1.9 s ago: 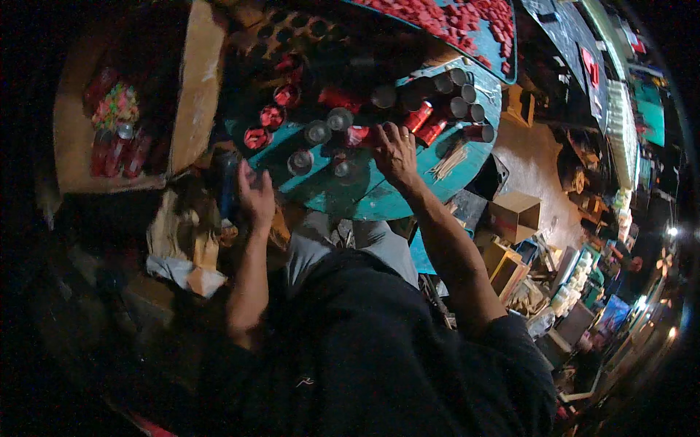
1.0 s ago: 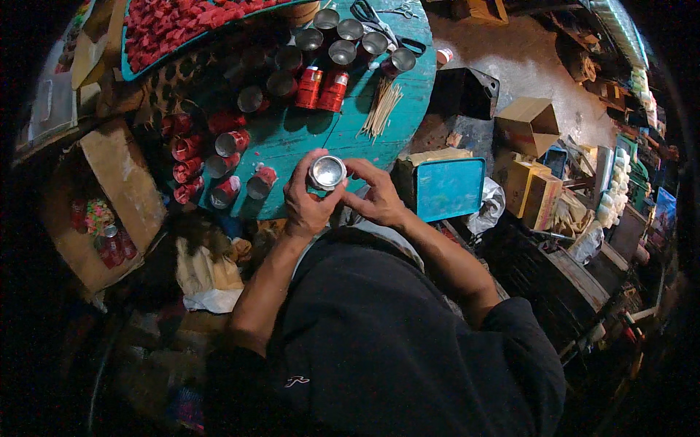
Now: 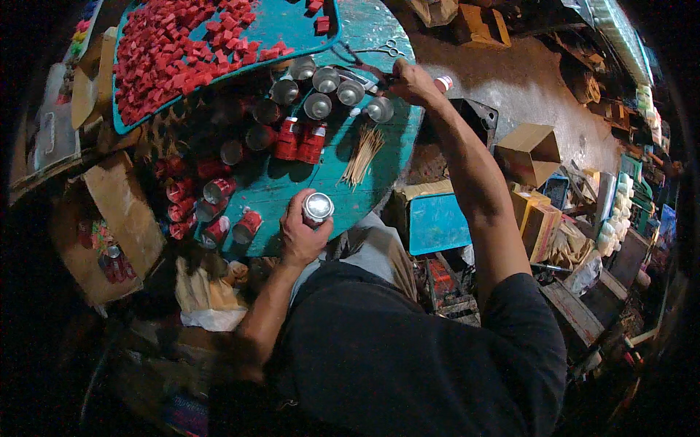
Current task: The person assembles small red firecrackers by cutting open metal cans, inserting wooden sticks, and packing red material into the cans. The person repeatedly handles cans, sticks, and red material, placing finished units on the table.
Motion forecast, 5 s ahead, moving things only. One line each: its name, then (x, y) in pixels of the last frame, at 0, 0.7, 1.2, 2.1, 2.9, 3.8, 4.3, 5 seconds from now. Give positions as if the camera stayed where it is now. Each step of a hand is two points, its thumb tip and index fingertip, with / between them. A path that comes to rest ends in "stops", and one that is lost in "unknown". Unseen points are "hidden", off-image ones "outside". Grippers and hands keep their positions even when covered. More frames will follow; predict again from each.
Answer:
red metal can: (317, 209) (299, 185) (297, 198) (289, 209) (297, 246) (317, 217) (312, 216) (306, 221)
large dark-handled scissors: (366, 66) (417, 194) (376, 212) (360, 229) (318, 283) (387, 51) (376, 67) (376, 67)
left hand: (328, 217)/(311, 191) (304, 193)/(291, 156) (301, 206)/(293, 171) (292, 209)/(284, 181) (297, 268)/(306, 237) (328, 227)/(315, 196) (324, 228)/(313, 197) (320, 236)/(306, 202)
right hand: (382, 92)/(397, 72) (428, 219)/(413, 195) (393, 235)/(378, 214) (395, 246)/(368, 219) (394, 259)/(367, 243) (391, 68)/(394, 60) (369, 162)/(358, 153) (355, 162)/(346, 159)

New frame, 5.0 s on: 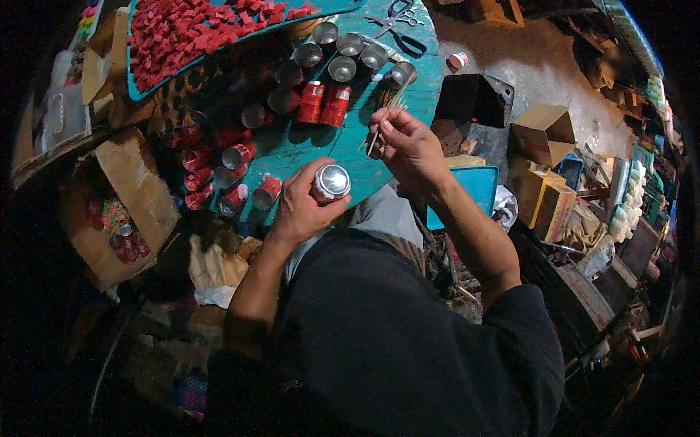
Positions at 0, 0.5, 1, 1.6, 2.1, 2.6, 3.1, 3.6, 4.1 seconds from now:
thin wooden stick: (378, 131) (384, 166) (391, 197) (386, 201) (379, 196) (346, 193) (339, 186) (334, 184) hidden
left hand: (345, 197)/(331, 163) (341, 202)/(328, 159) (325, 205)/(322, 162) (326, 197)/(317, 156) (322, 200)/(314, 157) (319, 199)/(316, 158) (325, 202)/(318, 161) (336, 201)/(320, 153) (344, 163)/(336, 143)
right hand: (384, 120)/(373, 117) (361, 177)/(357, 170) (351, 198)/(353, 183) (347, 198)/(351, 189) (343, 198)/(345, 187) (334, 199)/(335, 187) (343, 191)/(343, 181) (341, 184)/(340, 174) (347, 153)/(345, 137)

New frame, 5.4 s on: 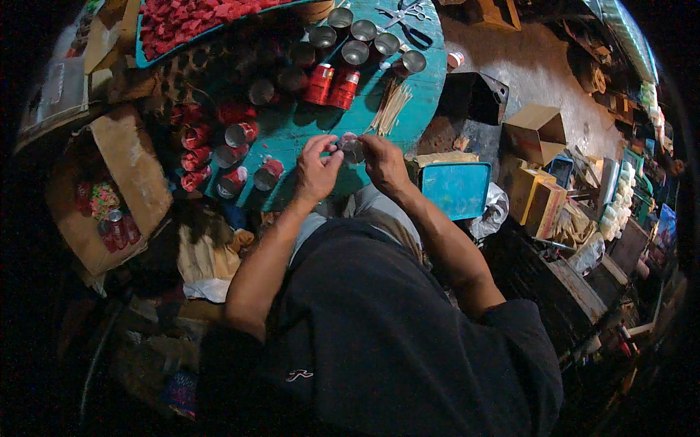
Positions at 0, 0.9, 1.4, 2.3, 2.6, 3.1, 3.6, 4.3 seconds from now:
handful of red chunks: hidden hidden hidden hidden hidden (385, 140) (376, 150) (369, 146)
left hand: (340, 151)/(336, 136) (326, 168)/(317, 155) (329, 174)/(319, 161) (313, 188)/(307, 178) (337, 185)/(332, 170) (340, 162)/(339, 154) (338, 159)/(342, 151) (343, 154)/(347, 148)
right hand: (366, 150)/(359, 139) outside outside outside outside (403, 116)/(385, 119) (394, 127)/(378, 127) (383, 128)/(371, 128)

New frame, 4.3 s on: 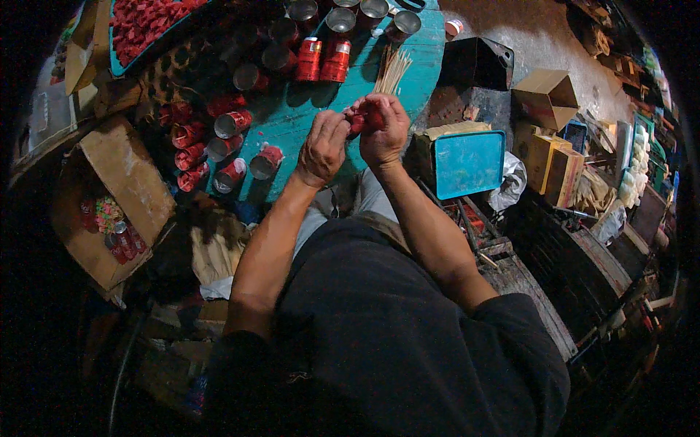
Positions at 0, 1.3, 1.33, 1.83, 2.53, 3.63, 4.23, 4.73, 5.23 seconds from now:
handful of red chunks: (371, 118) (378, 131) (380, 134) hidden hidden hidden hidden hidden hidden
left hand: (344, 131)/(348, 123) (350, 125)/(349, 122) (350, 126)/(349, 122) (351, 141)/(349, 131) (342, 141)/(348, 132) (352, 137)/(340, 121) (362, 129)/(346, 105) (369, 135)/(335, 116) (351, 129)/(347, 119)
right hand: (384, 97)/(371, 98) (381, 106)/(377, 105) (377, 110)/(374, 109) (389, 99)/(371, 105) (383, 98)/(367, 100) (375, 97)/(370, 86) outside outside unknown

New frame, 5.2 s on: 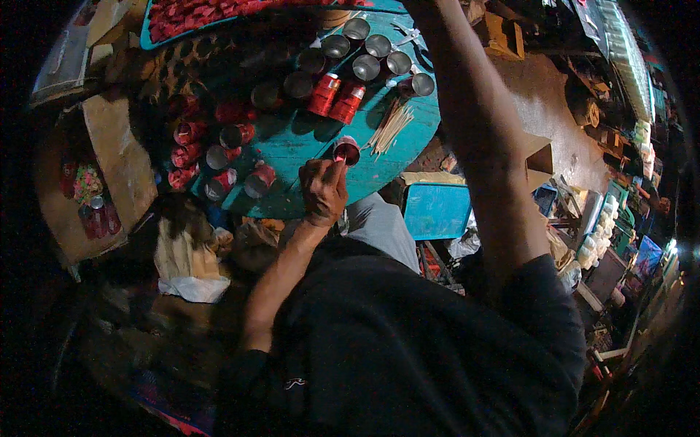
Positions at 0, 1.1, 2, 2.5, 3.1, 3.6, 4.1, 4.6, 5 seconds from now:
red metal can: (347, 151) (346, 152) (340, 153) (344, 151) (344, 150) (348, 152) (331, 173) stops
second handful of red chunks: hidden (363, 151) (342, 156) (345, 155) hidden hidden hidden hidden hidden
left hand: (344, 168)/(344, 159) (337, 151)/(339, 144) (351, 167)/(343, 155) (353, 169)/(342, 156) (346, 162)/(342, 152) (346, 168)/(336, 140) (346, 186)/(322, 166) (328, 178)/(327, 171) (323, 174)/(324, 167)
right hand: outside (382, 138)/(372, 135) outside outside (358, 146)/(356, 141) (354, 164)/(349, 139) (313, 140)/(306, 134) (342, 141)/(344, 130) (337, 190)/(335, 179)

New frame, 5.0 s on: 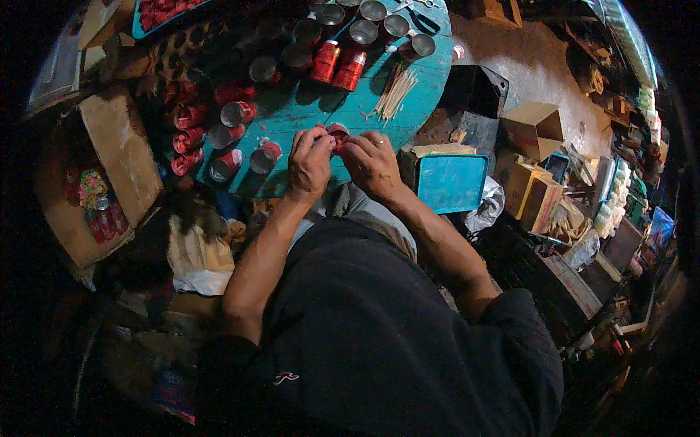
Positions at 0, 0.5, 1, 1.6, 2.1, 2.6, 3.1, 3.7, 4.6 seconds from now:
red metal can: (337, 139) (337, 137) (336, 138) (328, 130) (323, 129) (324, 129) (334, 128) (237, 66) (194, 64)
left hand: (331, 143)/(330, 136) (320, 144)/(323, 123) (338, 151)/(333, 121) (351, 141)/(313, 116) (331, 152)/(310, 130) (318, 139)/(321, 128) (323, 149)/(317, 114) (213, 168)/(199, 154) (238, 186)/(217, 170)
right hand: (346, 159)/(343, 147) (351, 160)/(347, 144) (351, 160)/(346, 125) outside outside (335, 134)/(331, 126) (337, 143)/(339, 113) (237, 89)/(233, 58) (240, 81)/(231, 67)

